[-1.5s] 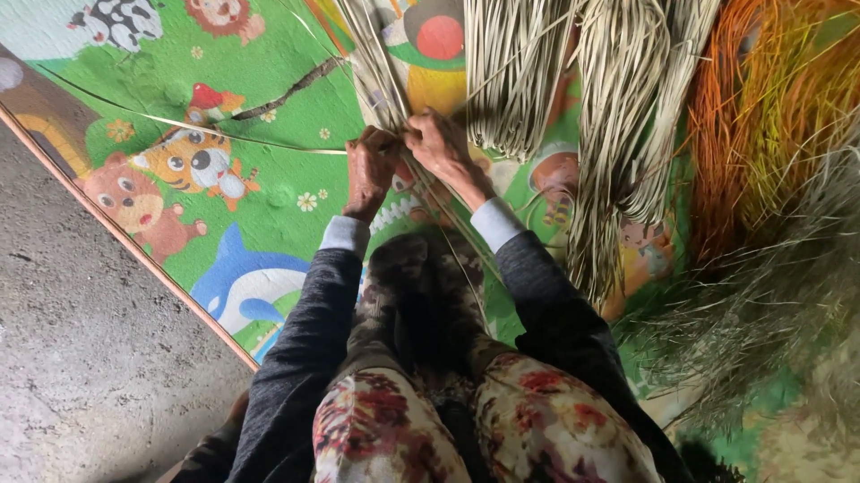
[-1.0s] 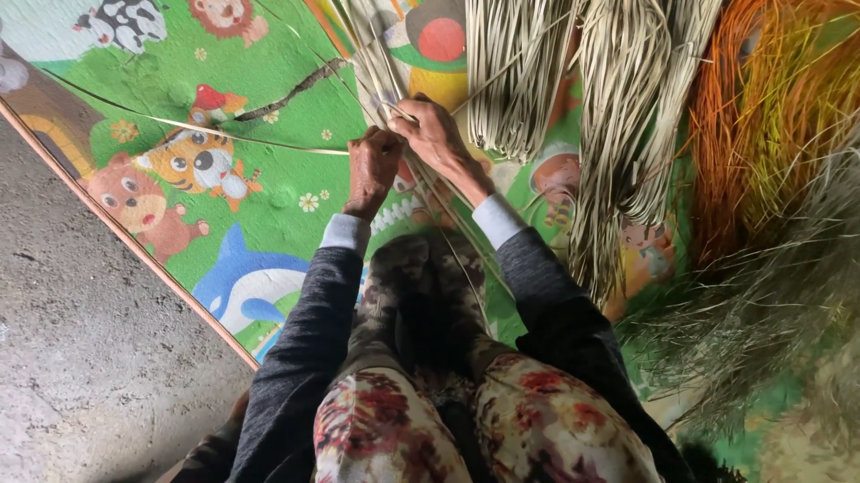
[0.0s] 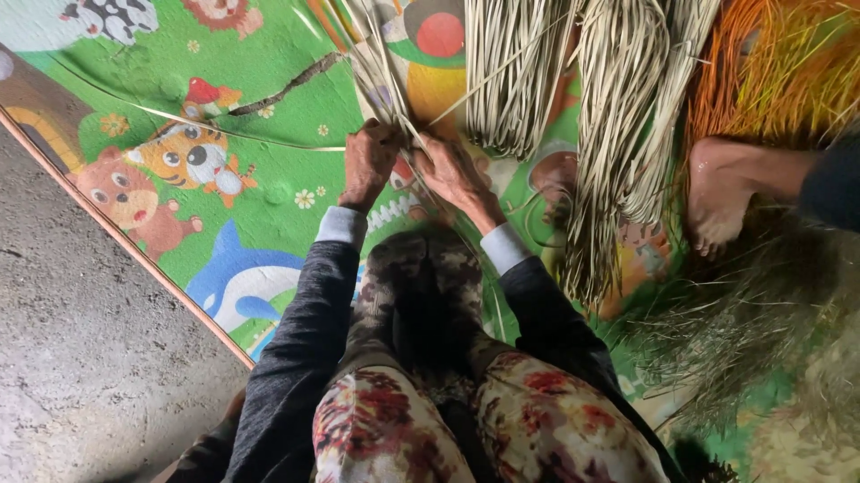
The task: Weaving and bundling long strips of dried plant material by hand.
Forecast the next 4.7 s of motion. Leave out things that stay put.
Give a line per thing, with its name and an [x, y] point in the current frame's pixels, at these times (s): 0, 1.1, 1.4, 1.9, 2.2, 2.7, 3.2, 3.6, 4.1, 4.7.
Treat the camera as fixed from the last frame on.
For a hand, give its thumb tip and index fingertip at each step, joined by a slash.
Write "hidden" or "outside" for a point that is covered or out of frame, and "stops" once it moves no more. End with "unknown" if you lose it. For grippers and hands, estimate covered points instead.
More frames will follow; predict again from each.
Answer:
right hand: [416, 151]/[412, 150] [420, 144]/[422, 144] [408, 141]/[415, 143] [392, 110]/[406, 119] [412, 125]/[426, 121] [407, 122]/[418, 118] [405, 119]/[402, 109] [407, 134]/[414, 129] [414, 153]/[416, 152] [690, 39]/[772, 18]

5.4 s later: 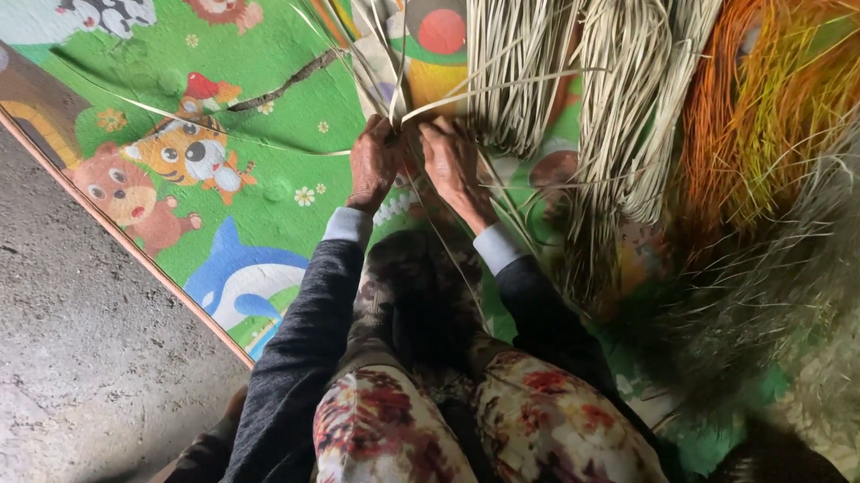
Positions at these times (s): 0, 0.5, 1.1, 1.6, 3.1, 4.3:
knotted bunch of pale dried strips: [399, 127] [398, 128] [393, 122] [395, 116] [391, 112] [396, 107]
left hand: [410, 133]/[398, 136] [404, 129]/[399, 134] [404, 129]/[402, 132] [402, 120]/[400, 129] [389, 115]/[390, 116] [397, 114]/[395, 111]
right hand: [422, 137]/[419, 128] [428, 132]/[430, 122] [411, 124]/[412, 123] [411, 111]/[410, 106] [416, 116]/[412, 123] [405, 114]/[403, 131]

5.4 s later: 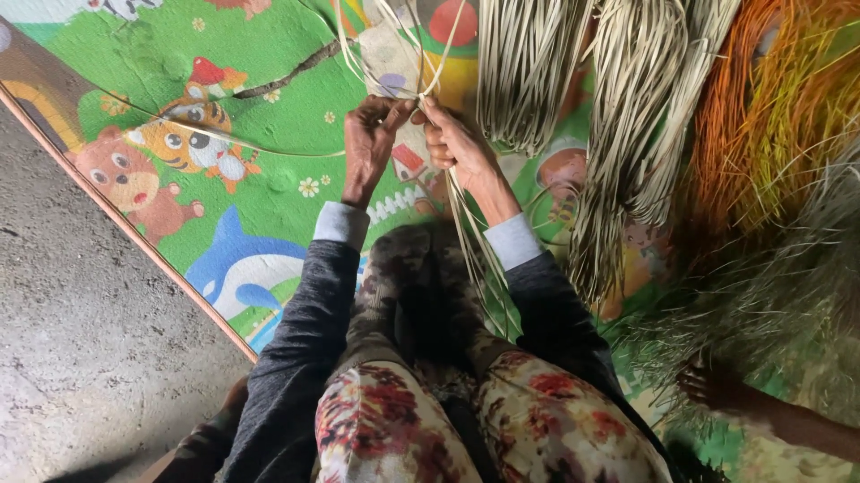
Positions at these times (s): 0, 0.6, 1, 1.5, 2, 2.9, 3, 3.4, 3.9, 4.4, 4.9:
knotted bunch of pale dried strips: [417, 99] [416, 99] [413, 100] [409, 113] [412, 121] [412, 117] [412, 117] [410, 119] [410, 130] [406, 137] [413, 132]
left hand: [411, 102]/[411, 115] [417, 102]/[415, 111] [409, 106]/[407, 112] [386, 89]/[429, 102] [360, 46]/[408, 63] [406, 130]/[398, 115] [406, 126]/[402, 115] [408, 120]/[401, 112] [406, 118]/[402, 125] [405, 130]/[401, 130] [412, 126]/[404, 129]
right hand: [427, 97]/[423, 122] [425, 93]/[428, 126] [419, 96]/[417, 123] [418, 132]/[409, 121] [412, 137]/[413, 147] [412, 114]/[415, 141] [410, 116]/[416, 144] [405, 118]/[406, 135] [409, 136]/[407, 153] [409, 155]/[410, 148] [571, 269]/[581, 261]

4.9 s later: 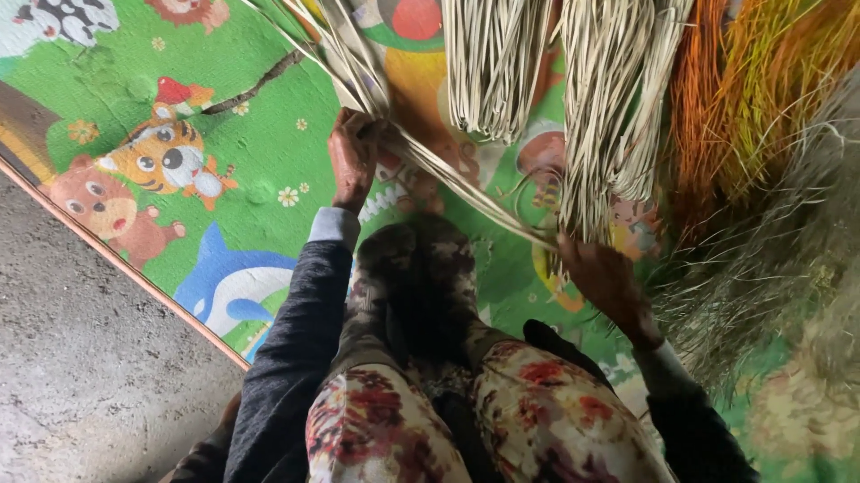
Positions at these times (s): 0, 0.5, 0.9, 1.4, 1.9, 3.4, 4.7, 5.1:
left hand: [385, 122]/[378, 126] [391, 124]/[380, 126] [390, 123]/[376, 116] [373, 120]/[370, 113] [369, 120]/[368, 114] [476, 178]/[486, 137] [384, 130]/[373, 106] [377, 126]/[368, 127]
right hand: [558, 253]/[567, 244] [487, 156]/[500, 145] [465, 132]/[483, 124] [469, 123]/[477, 124] [489, 115]/[493, 117] [769, 231]/[804, 206] [400, 126]/[390, 116] [397, 122]/[383, 113]

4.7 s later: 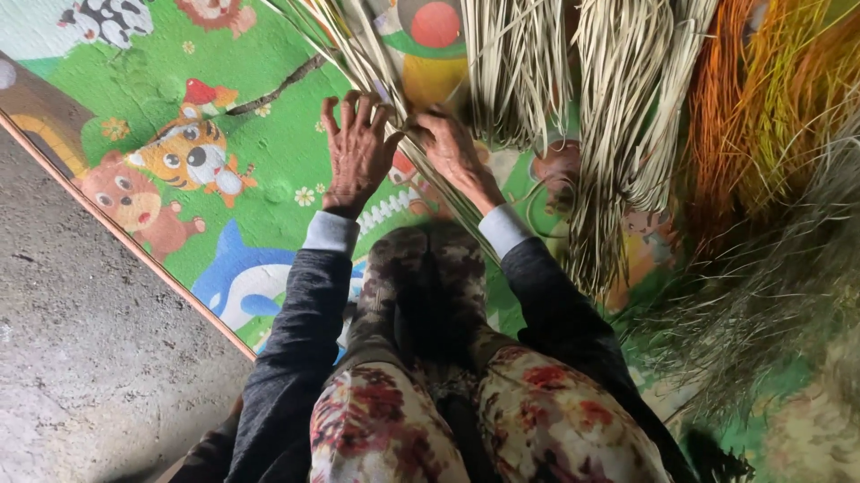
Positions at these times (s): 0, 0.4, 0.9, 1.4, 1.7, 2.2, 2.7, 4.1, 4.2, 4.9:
left hand: [401, 135]/[390, 111] [394, 131]/[385, 132] [389, 132]/[389, 137] stops
right hand: [416, 131]/[407, 122] [414, 128]/[400, 118] [413, 127]/[402, 125] [401, 129]/[393, 123] [407, 153]/[400, 149] [405, 114]/[405, 122] [413, 139]/[409, 140] [398, 108]/[405, 114] [398, 110]/[407, 112] [396, 113]/[398, 117]

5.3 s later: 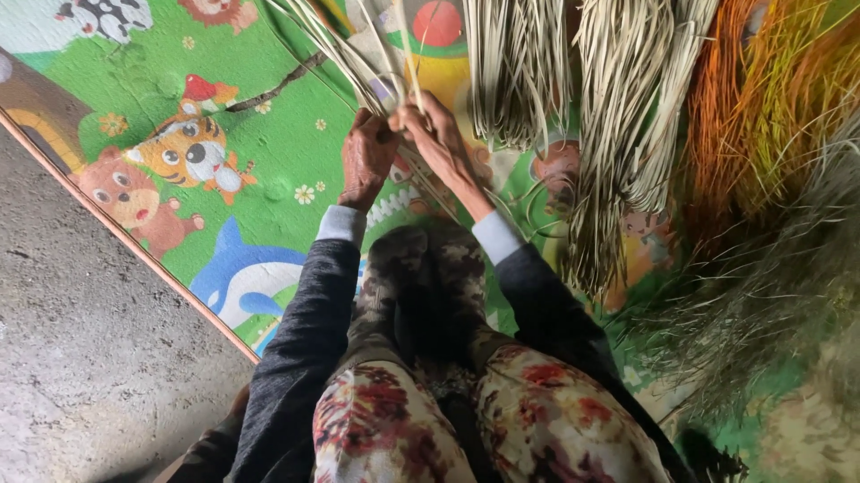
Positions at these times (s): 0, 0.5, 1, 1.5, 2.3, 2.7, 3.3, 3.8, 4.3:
knotted bunch of pale dried strips: [391, 125] [398, 129] [399, 127] [401, 128] [398, 125] [402, 125] [399, 139] [404, 140] [403, 130]
long pale dried strip: [415, 83] [456, 112] [431, 94] [412, 87] [424, 93] [408, 101] [484, 112] [567, 125] [451, 123]
right hand: [402, 112]/[399, 109] [414, 124]/[421, 121] [415, 139]/[415, 128] [417, 136]/[415, 130] [392, 109]/[404, 114] [420, 118]/[425, 121] [416, 173]/[417, 164] [672, 119]/[708, 100] [426, 169]/[426, 145]

